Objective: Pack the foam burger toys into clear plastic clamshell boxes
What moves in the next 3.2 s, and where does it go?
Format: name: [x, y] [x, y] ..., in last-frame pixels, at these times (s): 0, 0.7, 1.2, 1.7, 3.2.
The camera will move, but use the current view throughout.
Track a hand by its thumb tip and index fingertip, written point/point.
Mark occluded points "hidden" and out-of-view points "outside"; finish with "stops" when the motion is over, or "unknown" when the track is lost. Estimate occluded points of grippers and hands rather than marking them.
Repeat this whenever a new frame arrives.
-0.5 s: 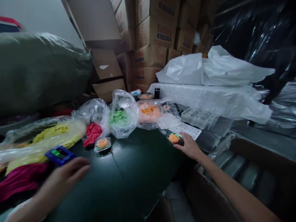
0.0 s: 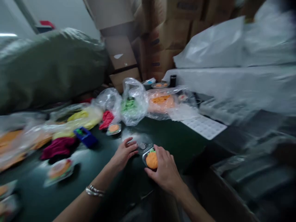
clear clamshell box with foam burger: [151, 158] [98, 203] [99, 201] [96, 200] [91, 209]
left hand: [138, 144]/[135, 139] [86, 192]/[93, 170] outside/[98, 202] outside/[97, 184] [86, 197]/[90, 195]
right hand: [150, 169]/[155, 147] [107, 212]/[112, 176] [103, 219]/[111, 176] [104, 213]/[100, 184] [102, 213]/[94, 194]

